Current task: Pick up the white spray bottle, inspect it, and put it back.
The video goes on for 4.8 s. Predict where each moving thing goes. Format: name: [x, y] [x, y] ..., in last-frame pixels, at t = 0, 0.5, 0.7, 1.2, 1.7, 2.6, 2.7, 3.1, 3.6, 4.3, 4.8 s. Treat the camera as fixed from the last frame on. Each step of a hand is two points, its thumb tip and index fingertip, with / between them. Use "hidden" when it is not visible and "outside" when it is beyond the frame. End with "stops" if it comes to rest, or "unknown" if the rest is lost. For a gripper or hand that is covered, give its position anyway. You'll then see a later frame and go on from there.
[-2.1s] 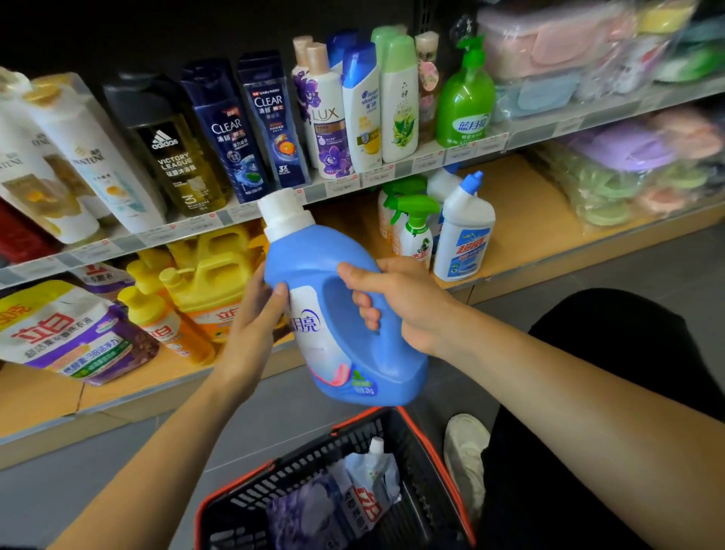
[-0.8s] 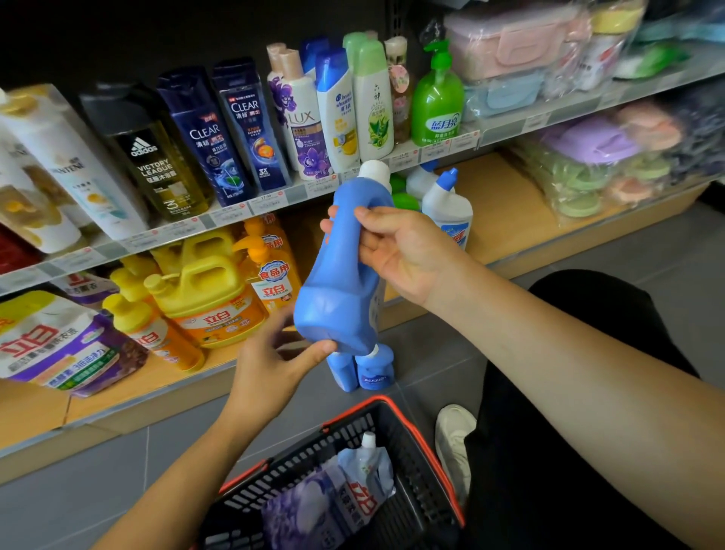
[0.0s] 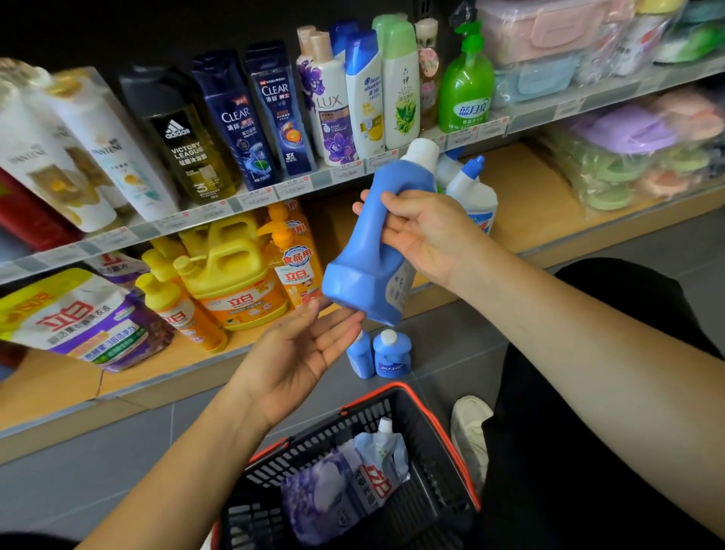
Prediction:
large blue detergent jug: [379, 244] [373, 248] [356, 269] [360, 294] [398, 290] [395, 296] [391, 301] [383, 301] [386, 299] [385, 249] [369, 250]
left hand: [319, 303]/[342, 297] [314, 313]/[324, 309] [320, 308]/[323, 305] [310, 295]/[300, 272] [315, 294]/[311, 264] [310, 287]/[312, 277] [293, 275]/[302, 279] [284, 284]/[286, 286] [308, 269]/[305, 267] [369, 228]/[341, 198] [357, 228]/[343, 196]
right hand: [379, 199]/[372, 191] [359, 225]/[347, 223] [346, 256]/[345, 256] [344, 287]/[384, 282] [383, 300]/[424, 261] [378, 305]/[416, 275] [373, 306]/[415, 277] [371, 315]/[405, 289] [368, 302]/[418, 275] [391, 260]/[410, 238] [376, 257]/[388, 234]

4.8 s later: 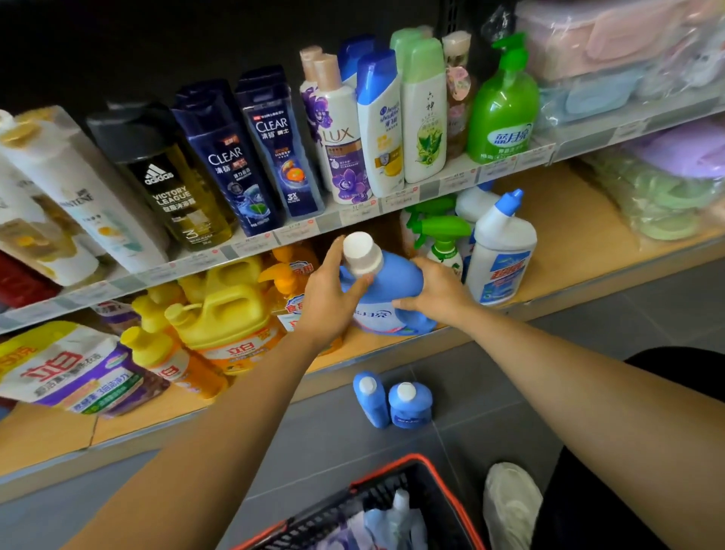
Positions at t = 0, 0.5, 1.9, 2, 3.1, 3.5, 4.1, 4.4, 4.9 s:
large blue detergent jug: [385, 290] [377, 285] [349, 250] stops
small blue bottle with white cap: [372, 400] [372, 400] [352, 403] [354, 404] [360, 306] [364, 309] [365, 315] [369, 321] [326, 324]
small blue bottle with white cap: [410, 405] [410, 405] [413, 399] [412, 385] [403, 299] [391, 295] stops
white spray bottle with green trigger: [445, 249] [445, 249] [445, 249] [445, 249] [445, 249] [445, 249] [450, 271] [467, 305] [379, 389]
left hand: [370, 276]/[354, 238] [370, 415]/[378, 377] [345, 400]/[341, 384] [344, 398]/[344, 378] [351, 294]/[350, 266] [370, 291]/[367, 259] [391, 281]/[389, 259] [388, 294]/[387, 256] [384, 428]/[372, 364]
right hand: [393, 304]/[406, 275] [383, 287]/[411, 269] [407, 386]/[408, 373] [408, 367]/[412, 362] [393, 287]/[396, 266] [421, 252]/[424, 239] [438, 255]/[443, 230] [443, 267]/[446, 251] [395, 280]/[399, 265]

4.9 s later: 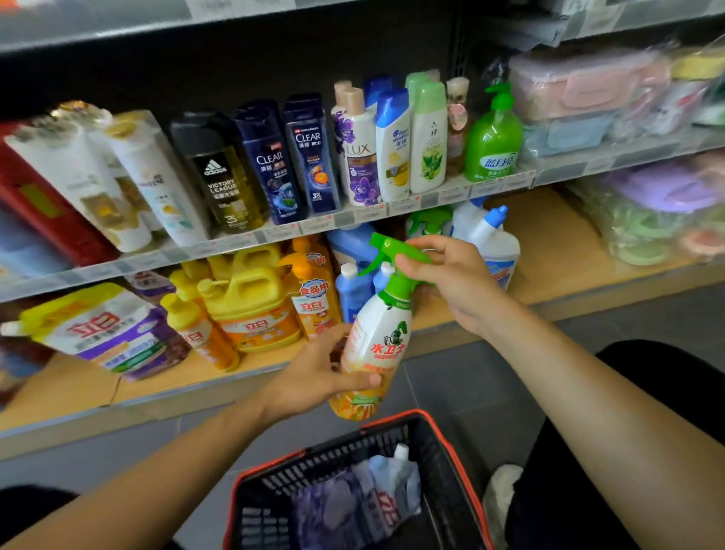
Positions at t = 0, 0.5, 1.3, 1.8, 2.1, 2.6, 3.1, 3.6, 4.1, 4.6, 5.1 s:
white spray bottle with green trigger: [376, 340] [351, 386] [357, 380] [348, 373] [351, 367] [354, 363] [356, 365] [356, 368] [356, 378] [357, 377] [357, 351]
left hand: [377, 382]/[371, 333] [345, 422]/[356, 391] [357, 415]/[364, 390] [362, 408]/[350, 381] [305, 340]/[312, 328] [296, 325]/[286, 306] [287, 318]/[282, 309] [283, 323]/[282, 306] [274, 330]/[281, 311] [289, 324]/[273, 321] [332, 385]/[335, 355]
right hand: [395, 262]/[399, 251] [345, 319]/[332, 325] [337, 312]/[321, 324] [329, 321]/[330, 330] [327, 324]/[328, 328] [323, 334]/[321, 329] [327, 330]/[326, 328] [328, 327]/[326, 325] [323, 333]/[322, 333] [326, 329]/[323, 326] [344, 298]/[340, 306]

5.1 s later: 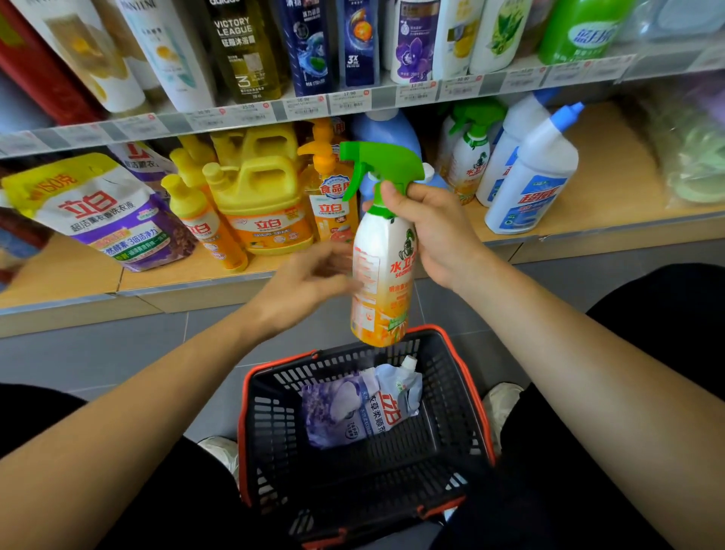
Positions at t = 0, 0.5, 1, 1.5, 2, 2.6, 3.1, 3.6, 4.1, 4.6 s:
white spray bottle with green trigger: [383, 259] [402, 220] [345, 227] [362, 242] [362, 241] [354, 256] [363, 251] [411, 202] [375, 247] [364, 272]
white spray bottle with green trigger: [469, 159] [469, 159] [469, 159] [469, 159] [469, 159] [469, 159] [469, 159] [469, 159] [469, 159] [456, 147]
left hand: [359, 289]/[362, 259] [386, 299]/[369, 259] [342, 244]/[316, 190] [353, 249]/[356, 206] [322, 209]/[322, 203] [335, 226]/[335, 198] [326, 240]/[341, 226] [356, 261]/[359, 252] [379, 224]/[364, 217] [365, 264]/[366, 251]
right hand: [380, 193]/[373, 203] [442, 153]/[425, 172] [361, 257]/[363, 200] [346, 269]/[354, 211] [343, 266]/[352, 206] [343, 271]/[356, 174] [359, 254]/[365, 188] [443, 178]/[460, 153] [436, 229]/[439, 220] [447, 159]/[459, 143]

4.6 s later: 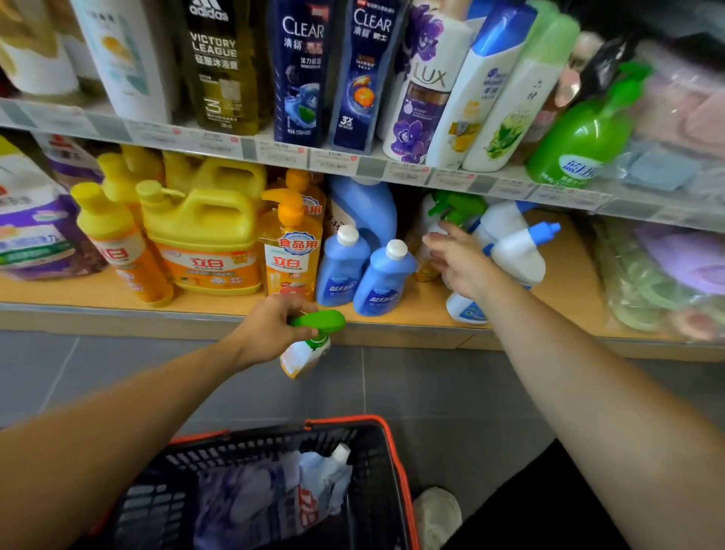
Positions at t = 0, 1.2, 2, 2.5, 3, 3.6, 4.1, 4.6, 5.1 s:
white spray bottle with green trigger: [308, 346] [277, 374] stops
white spray bottle with green trigger: [436, 236] [321, 351] [327, 362] [321, 367] [330, 362] [344, 350] [306, 386] [275, 364] [286, 375]
left hand: [312, 334]/[316, 318] [355, 352]/[349, 296] [352, 364]/[339, 300] [371, 352]/[348, 328] [356, 326]/[372, 332] [346, 315]/[348, 326] [315, 270]/[314, 238] [308, 242]/[279, 224] [317, 247]/[289, 209]
right hand: [422, 239]/[436, 224] [403, 239]/[387, 262] [352, 276]/[357, 263] [363, 268]/[358, 274] [384, 246]/[352, 248] [365, 275]/[365, 270] [332, 311]/[325, 284] [288, 344]/[306, 298] [296, 332]/[301, 300]

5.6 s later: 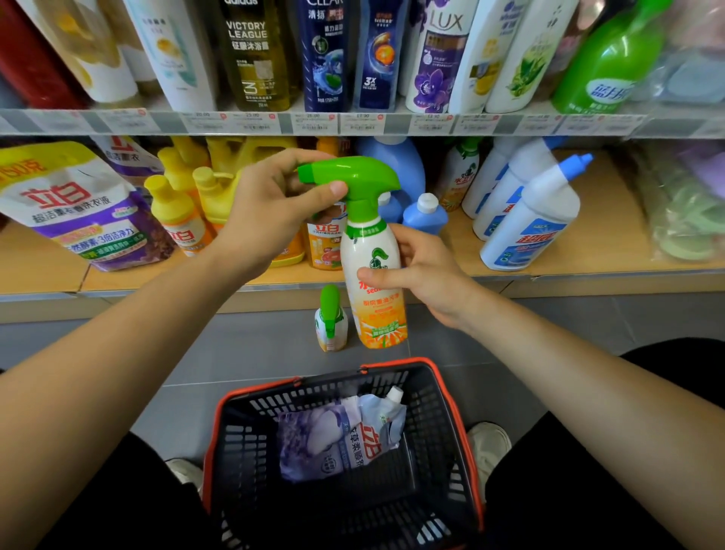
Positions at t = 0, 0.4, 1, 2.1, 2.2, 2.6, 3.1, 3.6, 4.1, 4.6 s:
white spray bottle with green trigger: [372, 268] [360, 260] [393, 263] [396, 260] [394, 254] [410, 215] [384, 214] [398, 242] [401, 247] [389, 257]
left hand: [338, 188]/[332, 165] [369, 218]/[374, 191] [361, 217]/[362, 215] [350, 221]/[350, 216] [365, 248]/[359, 234] [368, 280]/[357, 234] [360, 234]/[334, 177] [388, 250]/[388, 191] [378, 248]/[387, 214] [362, 222]/[366, 213]
right hand: [360, 274]/[360, 240] [380, 235]/[389, 198] [392, 244]/[396, 203] [413, 220]/[421, 184] [422, 205]/[429, 176] [486, 155]/[481, 153] [444, 192]/[470, 155] [380, 273]/[380, 205] [382, 268]/[386, 213] [375, 283]/[376, 218]

